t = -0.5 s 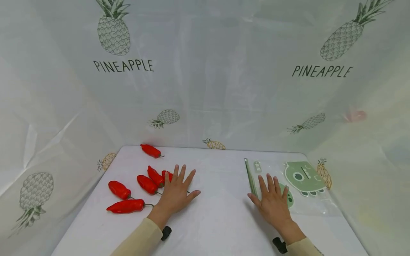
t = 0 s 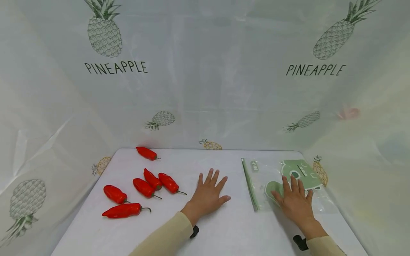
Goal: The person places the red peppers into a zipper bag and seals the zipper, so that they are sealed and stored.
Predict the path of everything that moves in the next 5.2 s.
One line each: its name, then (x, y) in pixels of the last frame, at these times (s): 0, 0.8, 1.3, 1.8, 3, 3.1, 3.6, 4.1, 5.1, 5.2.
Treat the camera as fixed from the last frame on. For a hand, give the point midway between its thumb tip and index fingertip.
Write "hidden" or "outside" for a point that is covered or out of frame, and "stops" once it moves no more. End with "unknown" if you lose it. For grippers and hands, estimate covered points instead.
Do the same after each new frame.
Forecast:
clear zipper bag with green cartoon print: (287, 184) (287, 184) (273, 184) (254, 188) (243, 189) stops
red pepper: (124, 210) (124, 210) (124, 210) (124, 210) (124, 210) (124, 210) (124, 210) (124, 210) (136, 213) (137, 215)
left hand: (230, 190) (264, 222) (252, 228) (229, 234) (211, 238) (207, 238) (201, 235) (160, 212) (140, 211) (142, 211)
right hand: (281, 185) (282, 195) (270, 197) (246, 201) (208, 186) (206, 186) (205, 186) (208, 184) (211, 183) (212, 183)

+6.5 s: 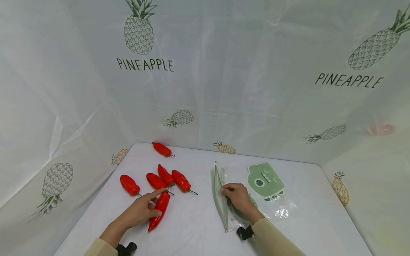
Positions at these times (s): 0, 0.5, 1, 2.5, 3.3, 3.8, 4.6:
clear zipper bag with green cartoon print: (252, 193) (250, 193) (249, 193) (245, 195) (241, 193) (238, 192) (237, 197)
red pepper: (160, 210) (162, 210) (167, 209) (170, 212) (199, 197) (211, 192) (210, 192)
left hand: (162, 205) (164, 204) (170, 204) (173, 207) (203, 189) (214, 184) (213, 186)
right hand: (222, 193) (223, 191) (227, 187) (221, 188) (219, 186) stops

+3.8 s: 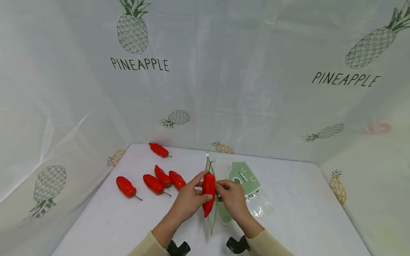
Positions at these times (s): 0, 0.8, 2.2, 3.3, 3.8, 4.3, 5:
red pepper: (208, 193) (207, 194) (219, 193) (219, 195) (221, 193) (229, 208) (232, 207)
left hand: (211, 185) (210, 187) (222, 189) (222, 187) (225, 184) (228, 185) (204, 177)
right hand: (214, 187) (214, 187) (228, 185) (227, 190) (229, 189) (232, 185) (236, 183)

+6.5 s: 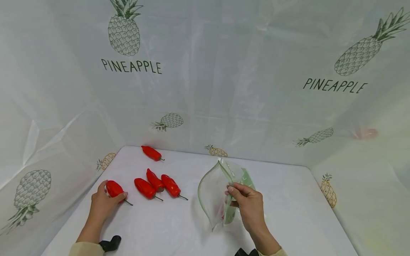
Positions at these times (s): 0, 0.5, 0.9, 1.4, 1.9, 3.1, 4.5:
red pepper: (116, 191) (117, 190) (117, 190) (118, 189) (118, 190) (119, 177) (192, 200)
left hand: (112, 189) (112, 193) (116, 193) (116, 192) (116, 194) (114, 176) (196, 194)
right hand: (231, 189) (229, 191) (227, 193) (227, 192) (227, 193) (227, 196) (218, 187)

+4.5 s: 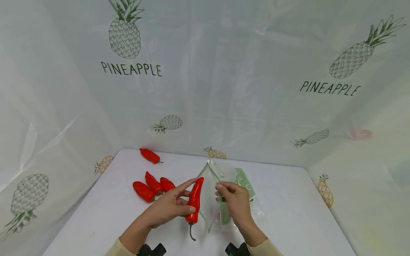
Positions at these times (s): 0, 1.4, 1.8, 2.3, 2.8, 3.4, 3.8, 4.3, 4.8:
red pepper: (194, 201) (208, 190) (218, 200) (220, 202) (221, 203) stops
left hand: (196, 195) (211, 189) (215, 189) (212, 187) (170, 178) (137, 184) (142, 188) (143, 192) (133, 191)
right hand: (218, 188) (221, 187) (224, 186) (226, 187) (228, 189) stops

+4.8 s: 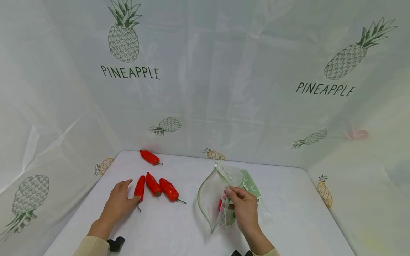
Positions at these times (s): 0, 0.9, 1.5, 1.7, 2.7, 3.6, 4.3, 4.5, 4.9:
red pepper: (139, 190) (140, 189) (139, 187) (138, 184) (145, 174) (170, 178) (199, 197) (204, 199) (205, 196)
left hand: (132, 192) (136, 180) (136, 182) (134, 179) (144, 169) (170, 173) (203, 190) (208, 192) (209, 189)
right hand: (227, 192) (229, 192) (228, 193) (228, 192) (229, 192) (226, 190) (222, 189) (221, 190) (217, 193)

